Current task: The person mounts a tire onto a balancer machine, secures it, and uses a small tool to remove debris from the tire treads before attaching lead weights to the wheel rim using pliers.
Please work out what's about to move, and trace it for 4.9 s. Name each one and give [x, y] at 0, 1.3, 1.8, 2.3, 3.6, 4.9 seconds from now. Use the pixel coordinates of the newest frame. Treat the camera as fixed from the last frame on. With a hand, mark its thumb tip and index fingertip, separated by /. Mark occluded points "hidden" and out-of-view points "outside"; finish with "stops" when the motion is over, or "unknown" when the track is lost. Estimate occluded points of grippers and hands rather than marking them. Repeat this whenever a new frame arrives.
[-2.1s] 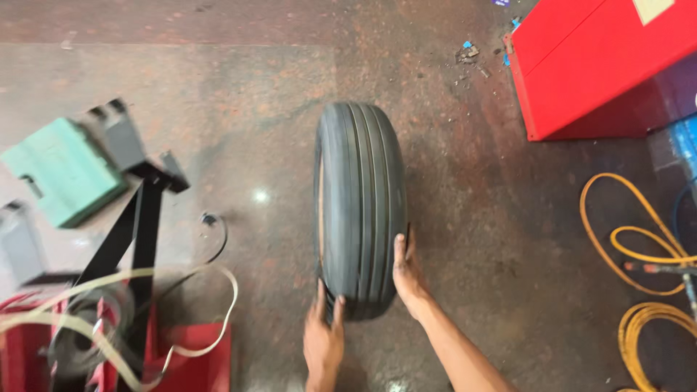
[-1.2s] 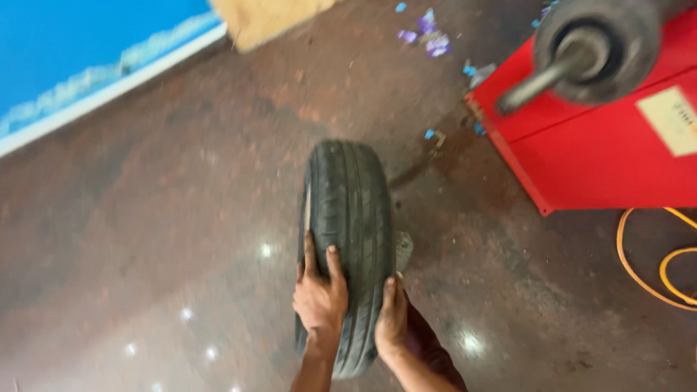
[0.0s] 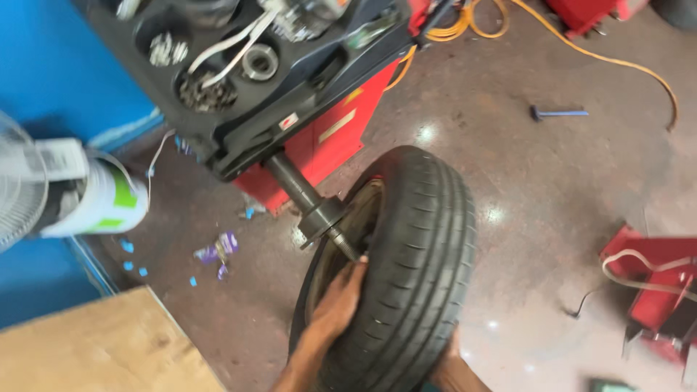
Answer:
car tire on silver steel rim: [390, 272] [349, 234] [342, 228] [336, 216] [343, 213] [354, 216]
small metal centering cone: [259, 62] [259, 62] [373, 130] [382, 292] hidden [339, 235]
black wing nut with handles: hidden outside outside outside outside [361, 264]
left hand: [364, 259]/[353, 265] [334, 187]/[340, 200] [324, 169]/[335, 194] [306, 164]/[310, 195] [326, 195]/[316, 179] [340, 255]/[334, 169]
right hand: [455, 302]/[411, 298] [322, 132]/[335, 104] [345, 148]/[361, 144] [386, 292]/[392, 291] [354, 64]/[376, 49] [335, 273]/[341, 270]

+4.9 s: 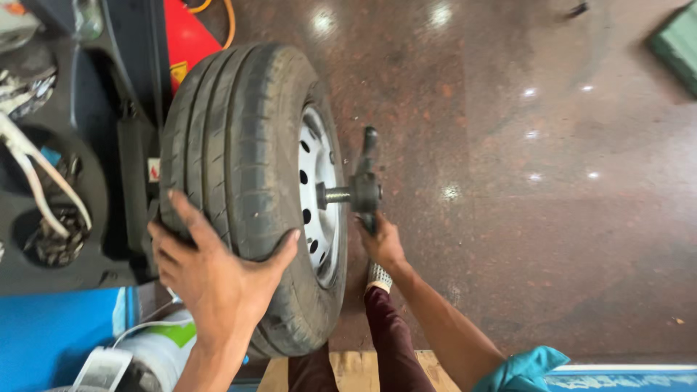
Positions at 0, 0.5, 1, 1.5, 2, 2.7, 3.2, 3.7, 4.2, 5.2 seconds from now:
car tire on silver steel rim: [253, 196] [257, 180] [252, 185] [247, 170] [245, 186] [233, 186] [262, 210] [285, 209] [273, 218] [190, 238]
black wing nut with handles: [366, 192] [356, 202] [356, 217] [354, 214] [355, 214] [333, 209] [339, 202] hidden hidden [324, 256]
left hand: [294, 237]/[165, 193] [292, 249]/[179, 192] [286, 239]/[183, 185] [284, 236]/[176, 178] [191, 238]/[152, 252] [226, 236]/[160, 238] [251, 258]/[167, 251] [249, 343]/[135, 341] [207, 348]/[164, 326] [153, 336]/[178, 304]
right hand: [356, 224]/[360, 215] [367, 171]/[366, 168] [376, 206]/[380, 208] [365, 173]/[374, 189] [378, 175]/[382, 186] [353, 235]/[355, 260] [345, 200]/[333, 238] [379, 208]/[354, 204] [393, 154]/[385, 159] [180, 309]/[197, 275]

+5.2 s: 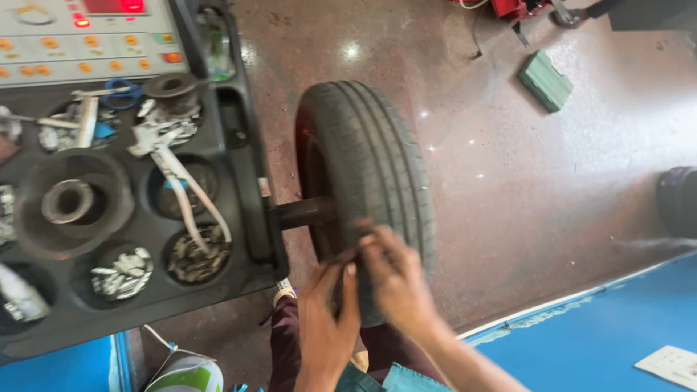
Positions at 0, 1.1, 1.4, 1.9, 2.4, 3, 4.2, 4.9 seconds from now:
car tire on silver steel rim: [365, 196] [381, 213] [378, 222] [391, 221] [387, 223] [384, 236] [391, 238] [386, 245]
small screwdriver-like pick: [351, 253] [405, 210] [397, 174] [395, 173] [409, 191] [395, 191] [399, 201] [391, 196]
left hand: [351, 270]/[348, 252] [412, 240]/[346, 238] [401, 228]/[341, 236] [414, 228]/[354, 236] [382, 248]/[350, 269] [377, 243]/[347, 267] [377, 244]/[349, 263] [371, 238]/[343, 256]
right hand: [367, 246]/[359, 228] [410, 209]/[408, 202] [421, 175]/[406, 168] [422, 163]/[397, 161] [432, 181]/[422, 180] [420, 170]/[405, 183] [423, 185]/[408, 194] [422, 173]/[397, 187]

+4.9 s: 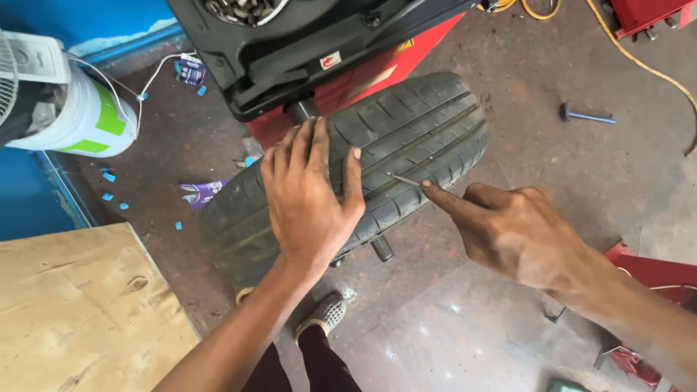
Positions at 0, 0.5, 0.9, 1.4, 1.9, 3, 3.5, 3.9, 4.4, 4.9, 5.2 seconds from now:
car tire on silver steel rim: [346, 176] [340, 181] [341, 177] [348, 175] [345, 175] [343, 181] [347, 170] [351, 187] [339, 180] [337, 173] [321, 171]
small screwdriver-like pick: [412, 182] [407, 176] [409, 173] [411, 177] [403, 182] [408, 187] [386, 221] [397, 224] [397, 208] [426, 208] [407, 143]
left hand: [350, 147]/[315, 113] [356, 153]/[318, 118] [342, 153]/[316, 120] [346, 149]/[319, 113] [307, 168]/[282, 138] [309, 168]/[291, 132] [313, 175]/[260, 142] [325, 169]/[282, 137] [317, 156]/[277, 123] [323, 162]/[283, 122] [323, 163]/[278, 125]
right hand: [459, 218]/[429, 181] [450, 226]/[424, 192] [448, 216]/[428, 184] [456, 211]/[419, 173] [443, 210]/[416, 180] [437, 235]/[416, 192] [406, 262]/[402, 233] [415, 252]/[409, 223] [413, 251]/[413, 227] [437, 235]/[441, 205] [437, 176]/[421, 146]

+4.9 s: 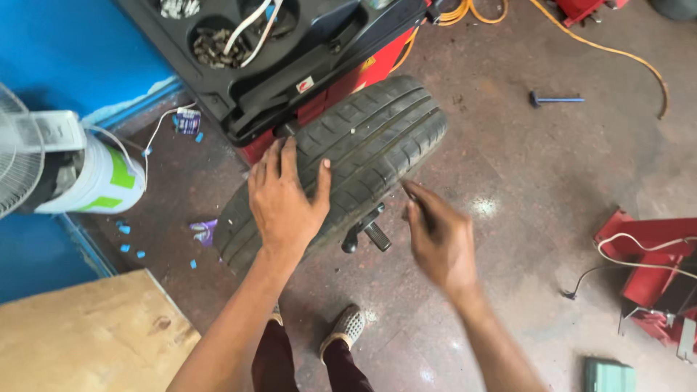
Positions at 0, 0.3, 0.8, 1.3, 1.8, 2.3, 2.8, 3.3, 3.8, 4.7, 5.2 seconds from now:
car tire on silver steel rim: [332, 172] [319, 173] [310, 150] [323, 156] [333, 163] [301, 162] [321, 161] [317, 173] [334, 168] [318, 193] [321, 185]
small screwdriver-like pick: [407, 191] [381, 141] [383, 123] [367, 144] [370, 124] [396, 116] [363, 212] [376, 199] [375, 200] [384, 190] [377, 199]
left hand: [320, 165]/[286, 140] [320, 166]/[283, 144] [321, 162]/[284, 137] [319, 153]/[283, 121] [322, 151]/[332, 112] [315, 121]/[333, 100] [306, 159]/[306, 119] [306, 228]/[259, 146] [319, 233]/[271, 152] [332, 226]/[284, 147] [330, 225]/[285, 144]
right hand: [420, 211]/[419, 187] [408, 161]/[392, 142] [432, 129]/[388, 122] [370, 187]/[371, 159] [345, 140]/[369, 132] [369, 131]/[411, 120] [354, 242]/[369, 221] [394, 215]/[383, 201] [399, 230]/[386, 205] [410, 220]/[407, 202] [398, 227]/[387, 199]

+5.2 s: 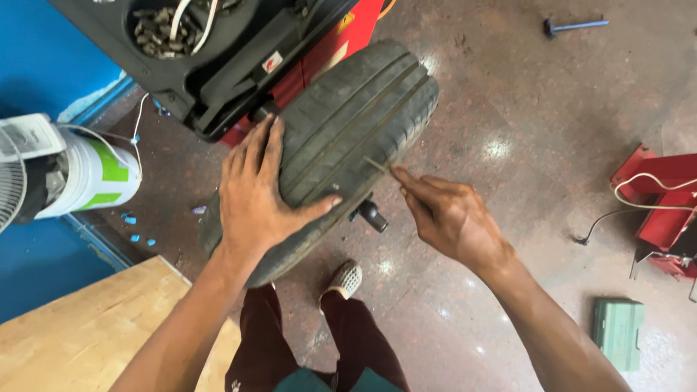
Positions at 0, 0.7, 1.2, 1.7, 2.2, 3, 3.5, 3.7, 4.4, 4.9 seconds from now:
car tire on silver steel rim: [321, 161] [316, 163] [312, 161] [309, 158] [305, 196] [295, 173] [307, 170] [304, 167] [294, 190] [285, 179]
small screwdriver-like pick: [383, 169] [380, 161] [360, 183] [356, 176] [419, 190] [340, 129] [326, 180] [344, 210] [339, 153] [342, 143]
left hand: [336, 202]/[275, 121] [334, 187]/[277, 114] [304, 154]/[281, 107] [296, 147]/[276, 103] [279, 180]/[250, 151] [288, 178]/[254, 150] [265, 203]/[227, 178] [279, 187]/[240, 161] [275, 204]/[226, 182] [276, 202]/[229, 179]
right hand: [409, 197]/[395, 168] [392, 181]/[386, 154] [396, 214]/[370, 190] [397, 211]/[372, 180] [437, 217]/[419, 188] [383, 157]/[348, 135] [357, 202]/[339, 180] [376, 228]/[357, 213] [368, 172]/[356, 154] [374, 147]/[364, 138]

